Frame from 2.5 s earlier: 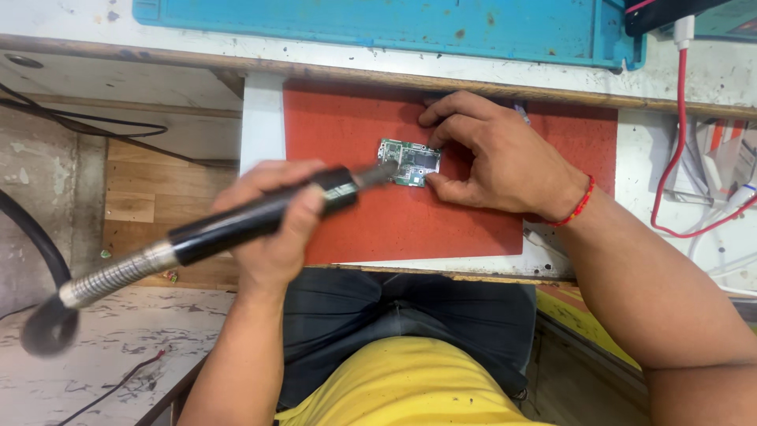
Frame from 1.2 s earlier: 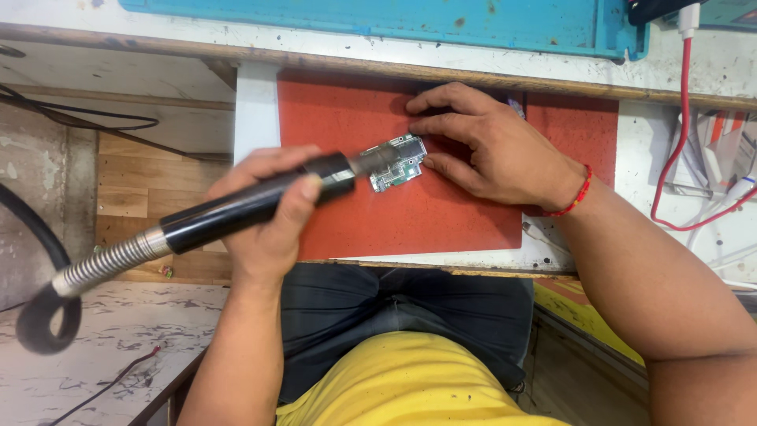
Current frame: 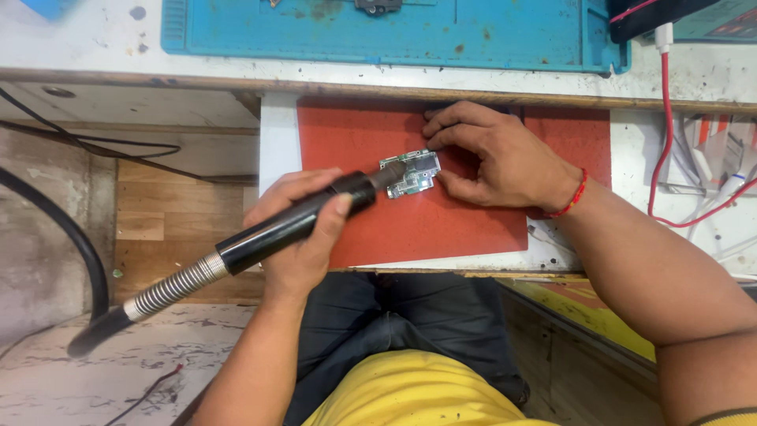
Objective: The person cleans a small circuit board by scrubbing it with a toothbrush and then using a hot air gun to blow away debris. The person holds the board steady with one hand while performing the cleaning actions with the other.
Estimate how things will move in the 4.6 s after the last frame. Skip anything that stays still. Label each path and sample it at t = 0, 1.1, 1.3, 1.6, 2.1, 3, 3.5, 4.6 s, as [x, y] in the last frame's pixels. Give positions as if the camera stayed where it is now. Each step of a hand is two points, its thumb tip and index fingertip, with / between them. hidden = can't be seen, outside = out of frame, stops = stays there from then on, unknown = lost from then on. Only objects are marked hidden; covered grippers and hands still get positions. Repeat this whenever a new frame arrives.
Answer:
black hot air gun: [266, 239] [267, 235] [268, 237] [250, 233] [252, 235] [245, 236] [244, 239] [260, 255]
small green circuit board: [410, 173] [405, 173] [404, 170] [402, 171] [405, 172] [404, 170] [410, 163] [427, 168]
left hand: [345, 199]/[330, 180] [346, 198]/[332, 178] [350, 200]/[334, 178] [324, 185]/[310, 170] [332, 192]/[322, 174] [324, 192]/[315, 182] [310, 191]/[297, 177] [347, 222]/[334, 199]
right hand: [445, 177]/[431, 146] [439, 173]/[421, 141] [437, 174]/[425, 142] [435, 173]/[422, 143] [437, 177]/[414, 143] [439, 173]/[416, 142] [436, 175]/[429, 139] [447, 188]/[421, 145]

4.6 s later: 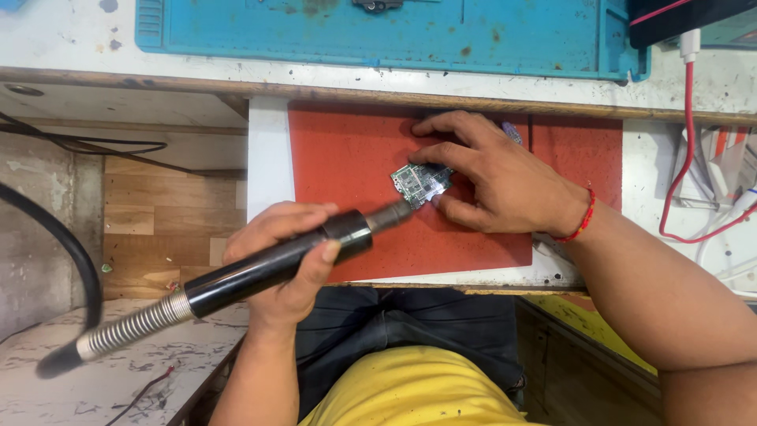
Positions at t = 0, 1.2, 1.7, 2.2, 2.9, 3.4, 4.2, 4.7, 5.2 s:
black hot air gun: [242, 278] [234, 267] [226, 260] [223, 264] [226, 260] [234, 262] [245, 272] [231, 265] [230, 262]
small green circuit board: [422, 182] [414, 176] [412, 177] [410, 176] [407, 179] [401, 185] stops
left hand: [336, 242]/[322, 217] [303, 217]/[289, 198] [297, 212]/[288, 195] [296, 218]/[286, 200] [293, 207]/[287, 195] [310, 217]/[296, 198] [334, 234]/[318, 206] [318, 219]/[301, 200] [321, 217]/[306, 197]
right hand: [443, 203]/[416, 157] [431, 198]/[412, 152] [434, 199]/[413, 145] [447, 190]/[416, 145] [438, 182]/[417, 150] [431, 192]/[414, 154] [435, 192]/[415, 153] stops

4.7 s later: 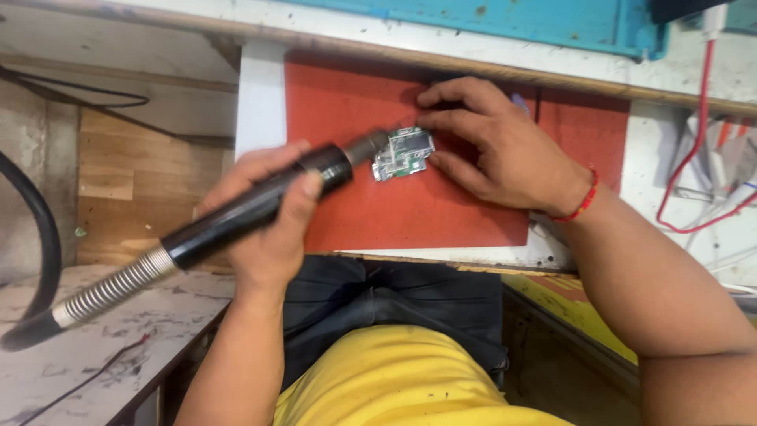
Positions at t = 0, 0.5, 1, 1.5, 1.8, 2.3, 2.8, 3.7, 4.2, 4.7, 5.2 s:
black hot air gun: [225, 225] [224, 221] [214, 213] [220, 214] [234, 221] [235, 233] [240, 235] [241, 229] [240, 231] [226, 223] [223, 223]
left hand: [318, 181]/[300, 162] [321, 179]/[305, 159] [295, 162]/[282, 143] [315, 175]/[299, 153] [328, 188]/[313, 162] [326, 192]/[309, 159] [330, 195]/[310, 163] [337, 208]/[325, 177] [336, 202]/[319, 174] [307, 179]/[297, 162] [298, 173]/[284, 159]

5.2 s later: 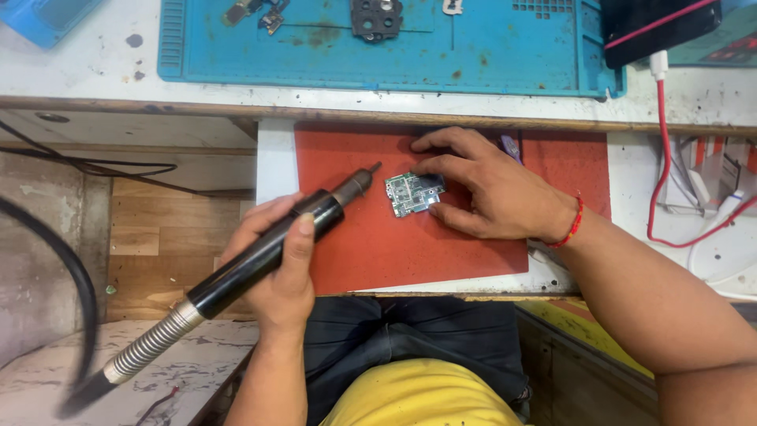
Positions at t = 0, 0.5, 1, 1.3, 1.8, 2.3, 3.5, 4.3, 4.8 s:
black hot air gun: [242, 272] [248, 270] [253, 276] [265, 280] [260, 283] [263, 276] [270, 278] [259, 275] [254, 277]
left hand: [308, 222]/[295, 210] [307, 224]/[295, 209] [316, 235]/[308, 218] [341, 247]/[324, 226] [332, 244]/[320, 225] [345, 249]/[327, 223] [357, 261]/[340, 224] [333, 239]/[323, 208] [334, 241]/[323, 215]

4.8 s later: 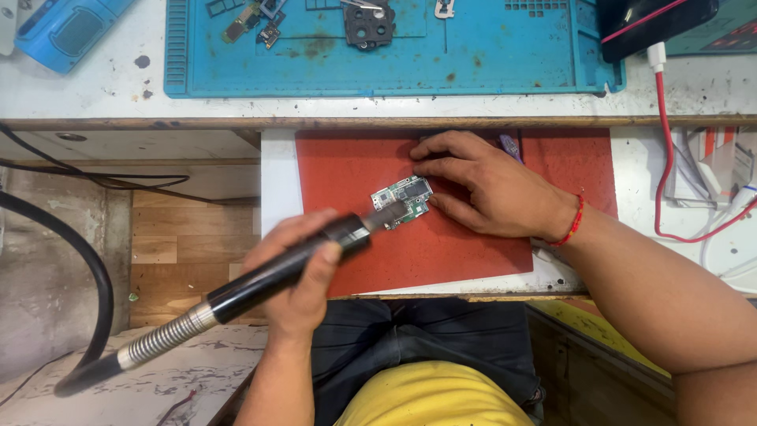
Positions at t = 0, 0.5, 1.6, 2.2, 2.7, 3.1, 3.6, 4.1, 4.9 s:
left hand: [337, 246]/[326, 220] [332, 244]/[317, 218] [325, 238]/[315, 212] [349, 252]/[332, 226] [343, 244]/[321, 220] [326, 243]/[311, 220] [343, 252]/[327, 228] [347, 251]/[328, 226] [312, 230]/[299, 212]
right hand: [436, 203]/[414, 170] [435, 202]/[414, 169] [433, 217]/[410, 176] [435, 213]/[409, 175] [437, 213]/[410, 174] [439, 211]/[416, 170] [430, 218]/[408, 173] stops

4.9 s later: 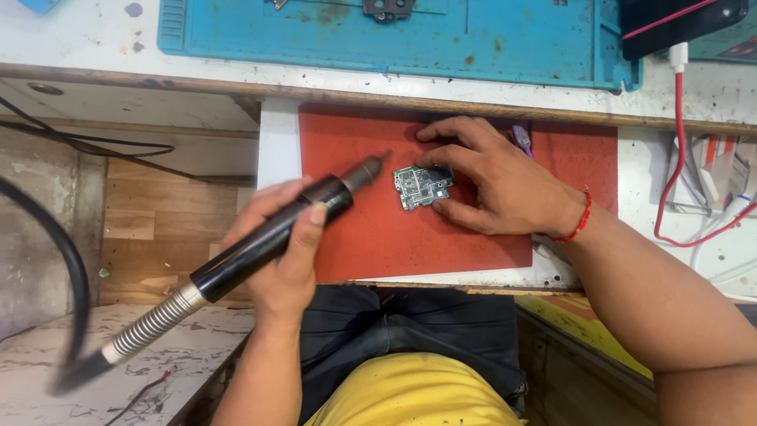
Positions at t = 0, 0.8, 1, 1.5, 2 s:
black hot air gun: [246, 257] [252, 261] [248, 257] [251, 263] [279, 275]
small green circuit board: [422, 185] [424, 186] [423, 186] [423, 187] [413, 197]
left hand: [318, 210]/[303, 190] [331, 224]/[316, 198] [323, 212]/[307, 190] [328, 224]/[314, 200] [362, 238]/[336, 202]
right hand: [442, 206]/[423, 161] [442, 209]/[423, 165] [441, 208]/[423, 164] [438, 207]/[420, 163] [419, 252]/[400, 170]

